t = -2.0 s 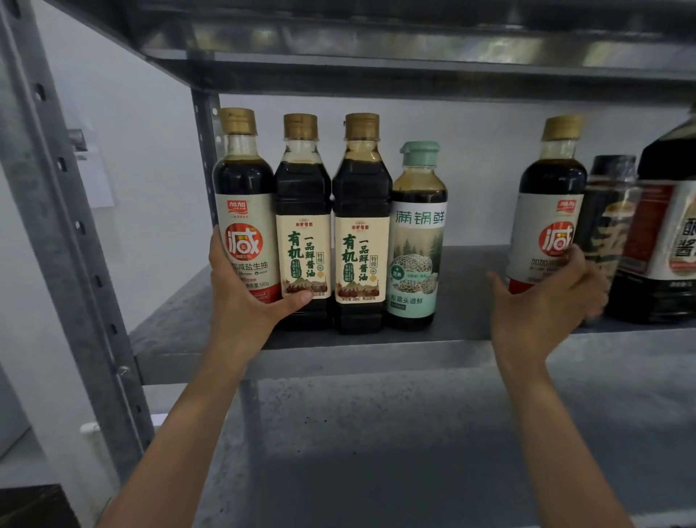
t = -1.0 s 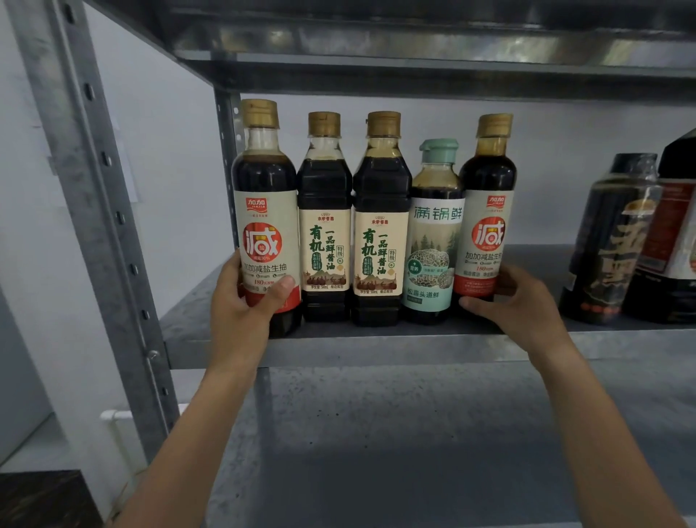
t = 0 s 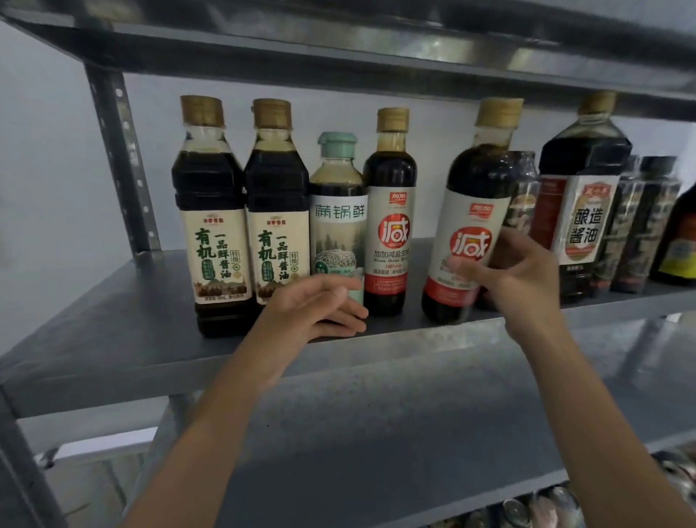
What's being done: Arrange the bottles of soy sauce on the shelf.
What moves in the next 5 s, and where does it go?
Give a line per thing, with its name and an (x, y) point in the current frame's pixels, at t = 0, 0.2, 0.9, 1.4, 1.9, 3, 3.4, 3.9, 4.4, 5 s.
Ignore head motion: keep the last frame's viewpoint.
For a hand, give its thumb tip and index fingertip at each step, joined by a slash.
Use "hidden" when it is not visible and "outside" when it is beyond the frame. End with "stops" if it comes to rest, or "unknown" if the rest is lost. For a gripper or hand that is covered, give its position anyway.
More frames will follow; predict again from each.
soy sauce bottle with red and white label: (470, 218) (437, 217) stops
black soy sauce bottle with gold characters: (520, 207) (520, 207) (517, 228) (529, 231) (682, 240) (679, 223) (658, 224) (647, 224) (669, 224) (669, 224)
large square soy sauce bottle: (576, 205) (576, 205) (576, 205) (576, 205) (576, 205) (559, 202) (544, 202) (537, 198) (511, 199) (492, 200)
left hand: (346, 290)/(360, 288) (339, 292)/(362, 288) (457, 337)/(460, 311) (473, 334)/(476, 307) (591, 297)/(524, 248) (572, 257)/(545, 220) (557, 256)/(530, 220) (543, 274)/(590, 231) (531, 282)/(519, 276) (525, 282)/(503, 276)
right hand: (444, 261)/(468, 227) (422, 248)/(439, 222) (471, 289)/(510, 254) (479, 294)/(506, 267) (615, 313)/(641, 274) (641, 270)/(646, 252) (626, 273)/(630, 253) (622, 274)/(626, 254) (596, 277)/(594, 243) (540, 282)/(536, 249)

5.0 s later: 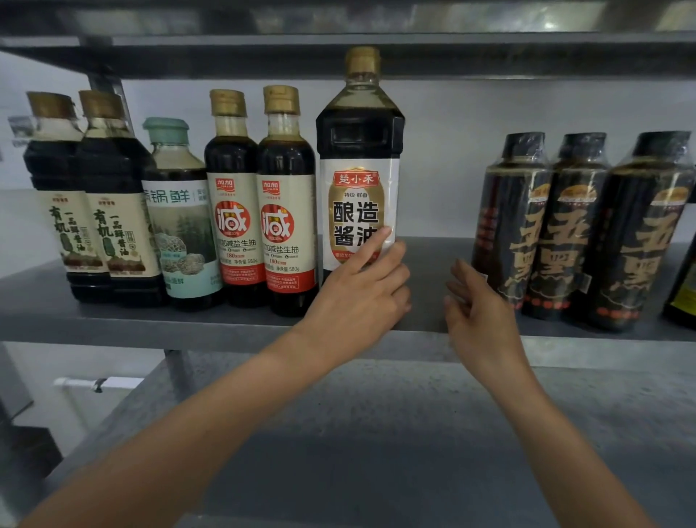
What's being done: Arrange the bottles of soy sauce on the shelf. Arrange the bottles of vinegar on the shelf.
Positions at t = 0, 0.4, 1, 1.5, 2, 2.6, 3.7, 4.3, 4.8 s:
black soy sauce bottle with gold characters: (635, 233) (635, 233) (634, 231) (592, 229) (573, 231) (549, 231) (540, 228) stops
black soy sauce bottle with gold characters: (510, 225) (510, 225) (509, 226) (471, 229) (463, 227) (425, 224) stops
black soy sauce bottle with gold characters: (565, 226) (565, 226) (565, 226) (531, 226) (518, 224) (484, 225) stops
left hand: (405, 292)/(393, 283) (394, 294)/(383, 283) (535, 273)/(483, 241) (484, 278)/(446, 229) (485, 273)/(428, 176) (429, 278)/(393, 194) (467, 295)/(478, 202) (469, 296)/(479, 204) (676, 339)/(652, 282)
right hand: (445, 297)/(456, 256) (487, 286)/(482, 257) (574, 286)/(603, 242) (549, 291)/(551, 242) (554, 298)/(526, 250) (537, 304)/(498, 251) (507, 292)/(521, 245) (504, 289)/(518, 241) outside

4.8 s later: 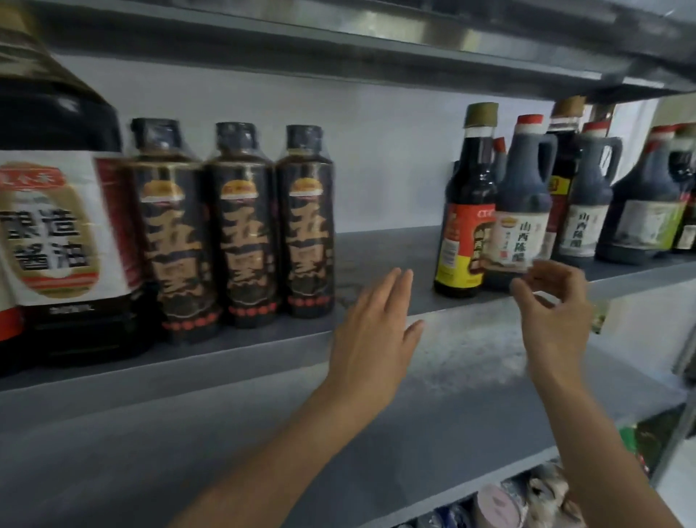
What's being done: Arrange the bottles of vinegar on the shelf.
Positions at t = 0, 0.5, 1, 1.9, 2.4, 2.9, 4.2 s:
CUCU vinegar bottle with red and yellow label: (468, 207) (471, 204) (457, 206) outside (681, 196) (661, 198) (609, 198)
vinegar jug with red cap and spout: (520, 207) (521, 204) (484, 201) stops
vinegar jug with red cap and spout: (584, 198) (584, 198) (584, 198) (584, 198) (584, 198) (584, 198) (541, 200)
square vinegar bottle with maroon label: (560, 174) (560, 174) (560, 174) (560, 174) (507, 187) (527, 183) (534, 170)
left hand: (423, 312)/(406, 264) (487, 275)/(448, 243) (466, 286)/(439, 254) (616, 230)/(554, 202) (521, 242)/(492, 211) (539, 251)/(517, 203) (561, 257)/(488, 237)
right hand: (512, 278)/(531, 262) (500, 267)/(517, 234) (464, 268)/(472, 241) (670, 243)/(679, 225) (644, 233)/(650, 217) (628, 230)/(633, 216) (593, 232)/(575, 217)

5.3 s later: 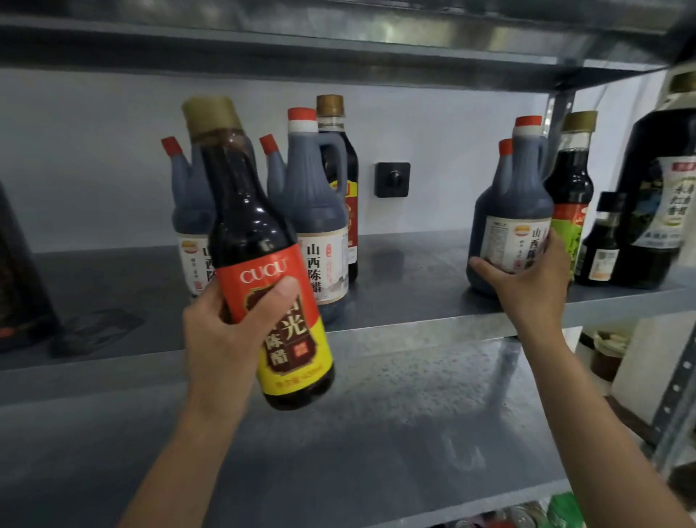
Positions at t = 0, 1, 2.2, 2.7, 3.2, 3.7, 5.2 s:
CUCU vinegar bottle with red and yellow label: (261, 267) (266, 287) (445, 217) stops
vinegar jug with red cap and spout: (196, 223) (196, 223) (196, 223) (196, 223) (219, 226) (211, 225) (220, 224)
vinegar jug with red cap and spout: (513, 212) (391, 218) stops
square vinegar bottle with maroon label: (340, 191) (340, 191) (340, 191) (340, 191) (339, 175) (267, 186) (254, 261)
left hand: (296, 294)/(279, 269) (296, 324)/(285, 287) (320, 139)/(290, 96) (249, 112)/(224, 82) (245, 138)/(231, 121) (197, 200)/(185, 176) (291, 347)/(274, 315)
right hand: (468, 257)/(527, 232) (353, 270)/(413, 244) (417, 285)/(444, 246) (426, 90)/(412, 56) (317, 136)/(316, 115) (242, 139)/(257, 128) (251, 302)/(297, 211)

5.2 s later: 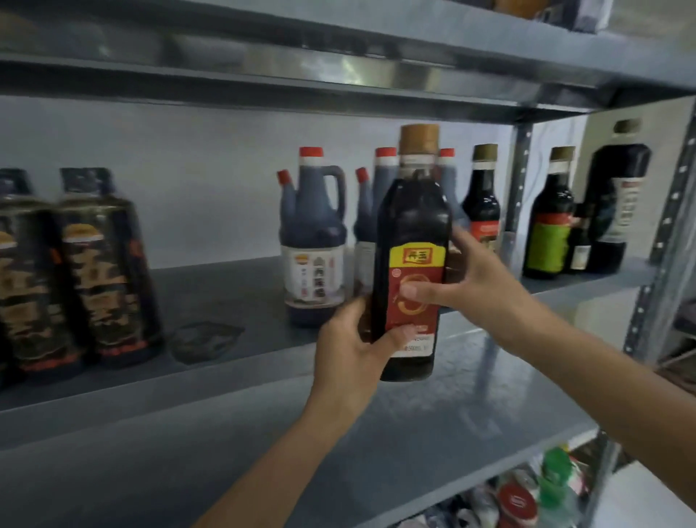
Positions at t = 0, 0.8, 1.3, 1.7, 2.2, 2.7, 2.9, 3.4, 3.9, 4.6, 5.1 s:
square vinegar bottle with maroon label: (411, 259) (546, 210) (521, 213) (512, 214) stops
left hand: (416, 325)/(402, 302) (511, 309)/(486, 296) (506, 309)/(482, 295) (505, 310)/(485, 283) (486, 273)/(476, 245) (480, 257)/(479, 218) (478, 258)/(476, 220) (480, 257)/(478, 219) (476, 256)/(479, 219) (494, 259)/(498, 225) (521, 281)/(521, 246)
right hand: (400, 291)/(412, 224) (537, 228)/(532, 198) (518, 226)/(511, 200) (508, 271)/(501, 246) (510, 270)/(501, 249) (510, 271)/(503, 250) (554, 253)/(575, 239) (532, 266)/(556, 225) (538, 273)/(537, 246) (581, 250)/(598, 239) (568, 246)/(586, 238)

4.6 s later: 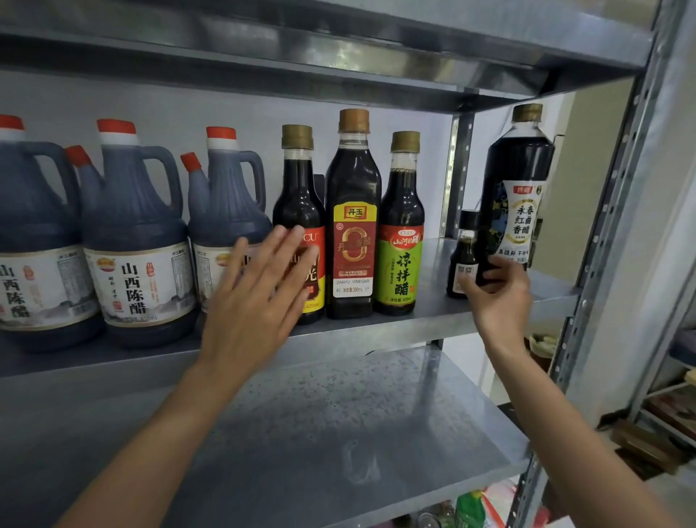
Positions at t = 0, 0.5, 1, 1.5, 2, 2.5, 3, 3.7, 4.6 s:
small dark bottle with black cap: (463, 257) (463, 256) (468, 259) (434, 295) (405, 290) (407, 291) (417, 295) (433, 297) (484, 259)
large vinegar bottle with blue and white label: (514, 201) (514, 201) (514, 201) (514, 201) (510, 206) (477, 207) (454, 208) stops
left hand: (303, 280)/(307, 236) (355, 309)/(361, 264) (366, 315)/(377, 281) (445, 328)/(435, 286) (420, 322)/(407, 285) (423, 324)/(407, 288) (435, 326)/(413, 285) (448, 327)/(421, 286) (450, 296)/(455, 276)
right hand: (460, 272)/(487, 258) (453, 265)/(480, 256) (448, 270)/(468, 256) (463, 275)/(459, 269) (480, 273)/(516, 232) (464, 289)/(480, 236) (442, 290)/(456, 235) (445, 276)/(468, 229) (476, 274)/(475, 262)

